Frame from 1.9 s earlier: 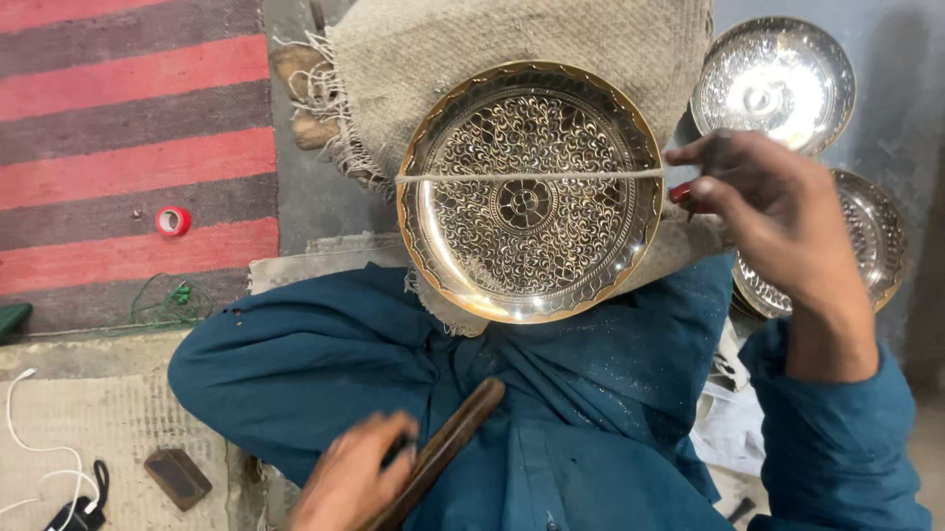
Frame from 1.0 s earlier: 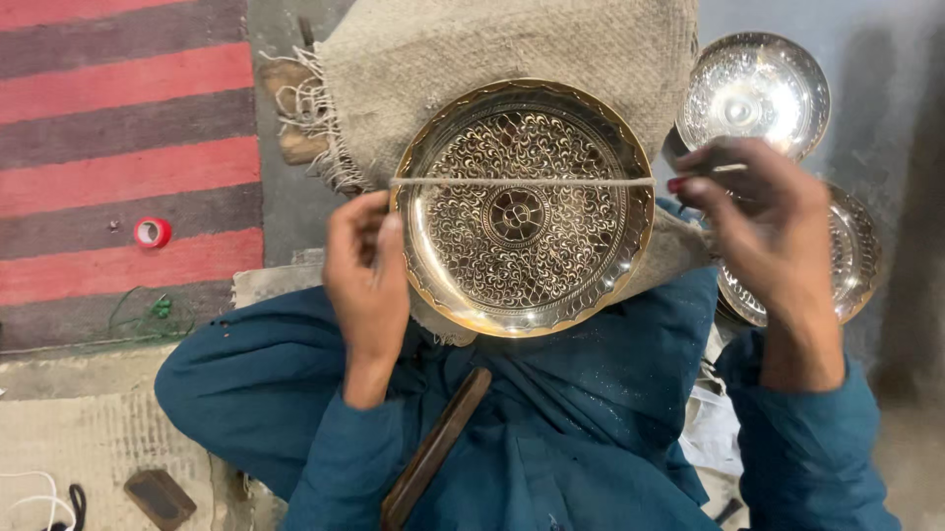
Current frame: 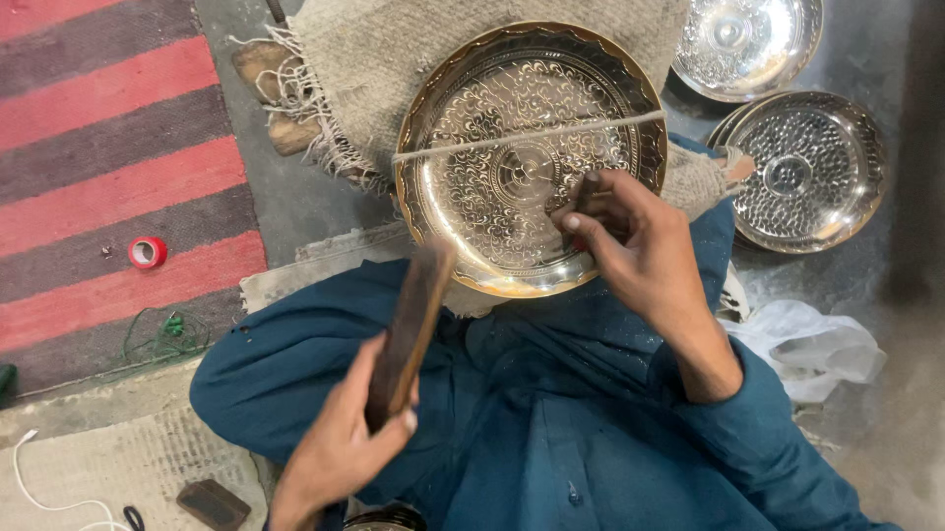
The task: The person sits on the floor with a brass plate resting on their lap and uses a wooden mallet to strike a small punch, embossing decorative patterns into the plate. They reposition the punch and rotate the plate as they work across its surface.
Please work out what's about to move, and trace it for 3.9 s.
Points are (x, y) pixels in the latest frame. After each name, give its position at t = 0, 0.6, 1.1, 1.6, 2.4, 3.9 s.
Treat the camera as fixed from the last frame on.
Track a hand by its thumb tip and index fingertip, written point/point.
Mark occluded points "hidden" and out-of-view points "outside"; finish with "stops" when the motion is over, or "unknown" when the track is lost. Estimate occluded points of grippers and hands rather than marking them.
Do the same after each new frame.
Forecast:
dark wooden mallet stick: (402, 354) (465, 159) (489, 115) (468, 139) (484, 135) (455, 138)
left hand: (404, 410)/(404, 339) (408, 234)/(433, 156) (399, 207)/(454, 131) (395, 234)/(436, 130) (397, 204)/(454, 131) (397, 196)/(458, 115)
right hand: (573, 218)/(575, 188) (567, 231)/(572, 198) (558, 240)/(563, 204) (564, 232)/(576, 199) stops

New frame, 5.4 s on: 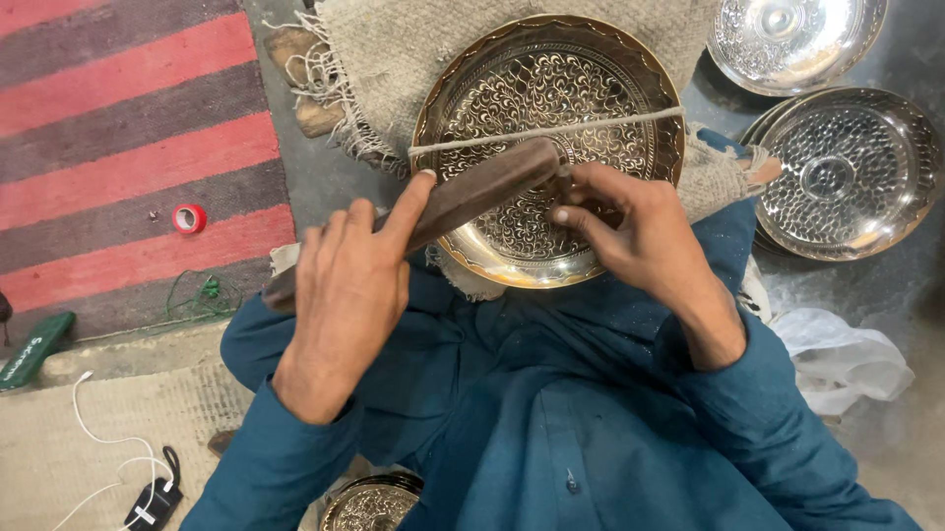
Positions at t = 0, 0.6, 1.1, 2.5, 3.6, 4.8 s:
dark wooden mallet stick: (421, 221) (434, 215) (437, 199) (431, 202) (415, 368) (422, 436)
small metal punch with red tape: (564, 187) (566, 187) (567, 184) (563, 187) (585, 227) (711, 129)
left hand: (396, 250)/(421, 159) (407, 262)/(417, 177) (412, 243)/(423, 148) (412, 234)/(418, 150) (418, 399)/(430, 340) (516, 281)/(499, 268)
right hand: (561, 215)/(560, 179) (563, 215)/(565, 173) (560, 211)/(568, 169) (558, 212)/(560, 172) (581, 254)/(595, 218) (689, 133)/(681, 99)

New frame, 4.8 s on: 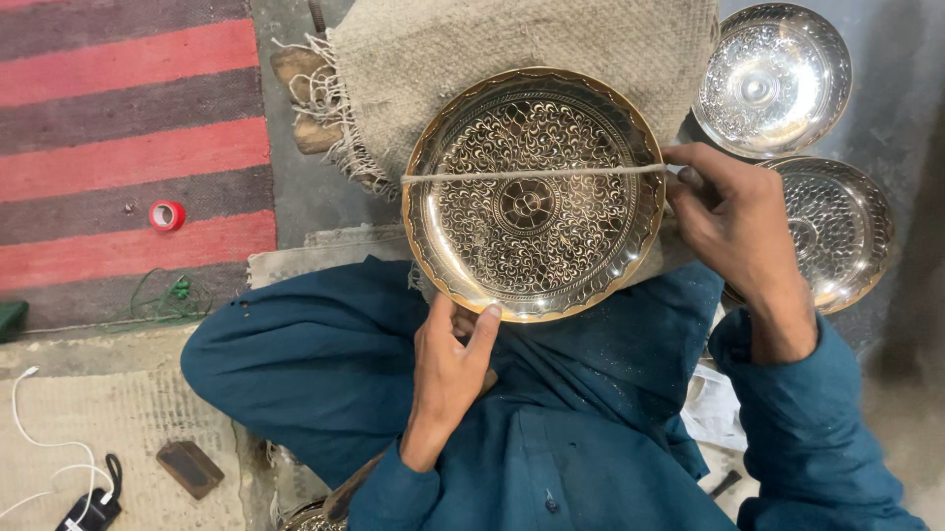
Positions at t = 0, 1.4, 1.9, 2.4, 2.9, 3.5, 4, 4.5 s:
dark wooden mallet stick: (387, 460) (420, 438) (403, 371) (414, 327) (399, 313) (387, 306) (385, 294) (383, 287)
small metal punch with red tape: (691, 183) (610, 228) (517, 252) (508, 249) (499, 258) (504, 246) stops
left hand: (496, 310)/(481, 295) (431, 453)/(426, 402) (414, 386)/(422, 371) (426, 365)/(404, 303) (398, 344)/(382, 267) (398, 344)/(373, 273) (401, 333)/(369, 254) (386, 324)/(364, 251)
right hand: (670, 185)/(665, 152) (616, 248)/(607, 232) (529, 278)/(512, 257) (522, 276)/(502, 245) (518, 284)/(494, 258) (519, 270)/(500, 232) (520, 273)/(504, 240) (515, 273)/(503, 243)

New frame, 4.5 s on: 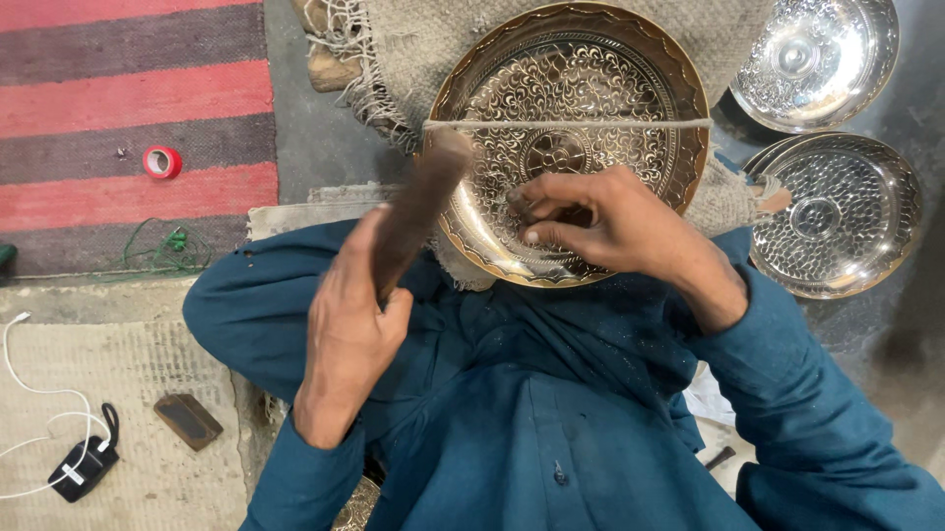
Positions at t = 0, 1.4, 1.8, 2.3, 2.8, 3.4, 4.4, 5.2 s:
dark wooden mallet stick: (396, 243) (407, 245) (407, 244) (410, 242) (407, 197) (414, 212) (412, 211) (410, 206)
small metal punch with red tape: (520, 209) (526, 208) (527, 210) (549, 198) (544, 200) stops
left hand: (394, 285)/(375, 205) (387, 282)/(391, 207) (380, 281)/(391, 207) (396, 291)/(395, 208) (399, 254)/(387, 147) (391, 268)/(392, 177) (385, 245)/(395, 170) (382, 240)/(394, 160)
right hand: (530, 239)/(519, 206) (531, 235)/(516, 199) (533, 232)/(519, 196) (552, 227)/(546, 188) (549, 229)/(543, 191) (548, 223)/(544, 187) stops

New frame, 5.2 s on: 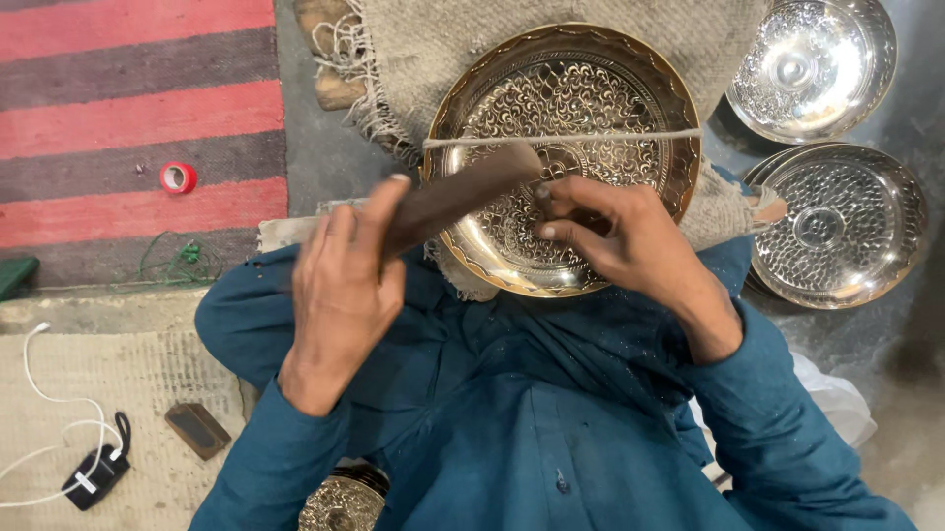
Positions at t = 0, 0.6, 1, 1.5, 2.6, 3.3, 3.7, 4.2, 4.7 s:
dark wooden mallet stick: (413, 218) (399, 229) (410, 226) (407, 177) (418, 216) (418, 206) (415, 204) (403, 221) (424, 245)
small metal punch with red tape: (542, 207) (543, 210) (554, 201) (549, 204) (556, 199) (552, 196) (550, 197) (550, 198) (562, 200)
left hand: (387, 252)/(398, 174) (369, 257)/(397, 181) (394, 276)/(394, 188) (402, 245)/(388, 143) (385, 242)/(412, 165) (398, 250)/(405, 168) (400, 250)/(403, 165) (376, 241)/(401, 173) (415, 293)/(411, 213)

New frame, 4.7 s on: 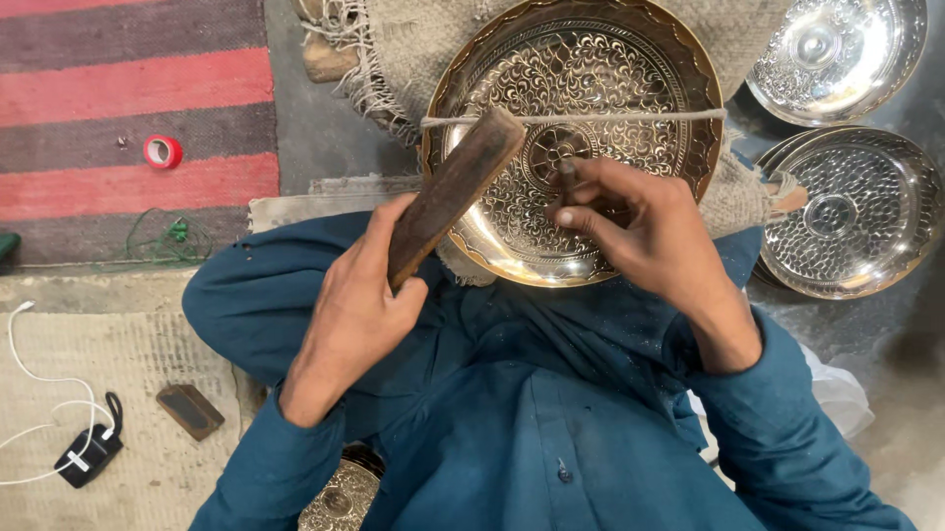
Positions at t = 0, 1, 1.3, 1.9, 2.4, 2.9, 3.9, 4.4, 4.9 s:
dark wooden mallet stick: (421, 229) (416, 216) (414, 195) (414, 185) (415, 199) (414, 209) (440, 394) stops
small metal punch with red tape: (567, 183) (569, 191) (569, 184) (567, 188) (566, 189) (564, 191) (729, 103) (741, 86) (727, 89)
left hand: (411, 278)/(408, 194) (399, 249)/(431, 149) (408, 247)/(412, 140) (409, 243)/(407, 141) (384, 226)/(411, 143) (378, 233)/(421, 151) (441, 303)/(439, 296) (431, 146)/(427, 152) (489, 255)/(499, 256)
right hand: (564, 218)/(561, 171) (563, 218)/(565, 180) (563, 218)/(565, 180) (563, 219)/(562, 176) (561, 216)/(560, 179) (556, 216)/(559, 174) (733, 115)/(737, 77) (722, 116)/(731, 78) (711, 112)/(728, 64)

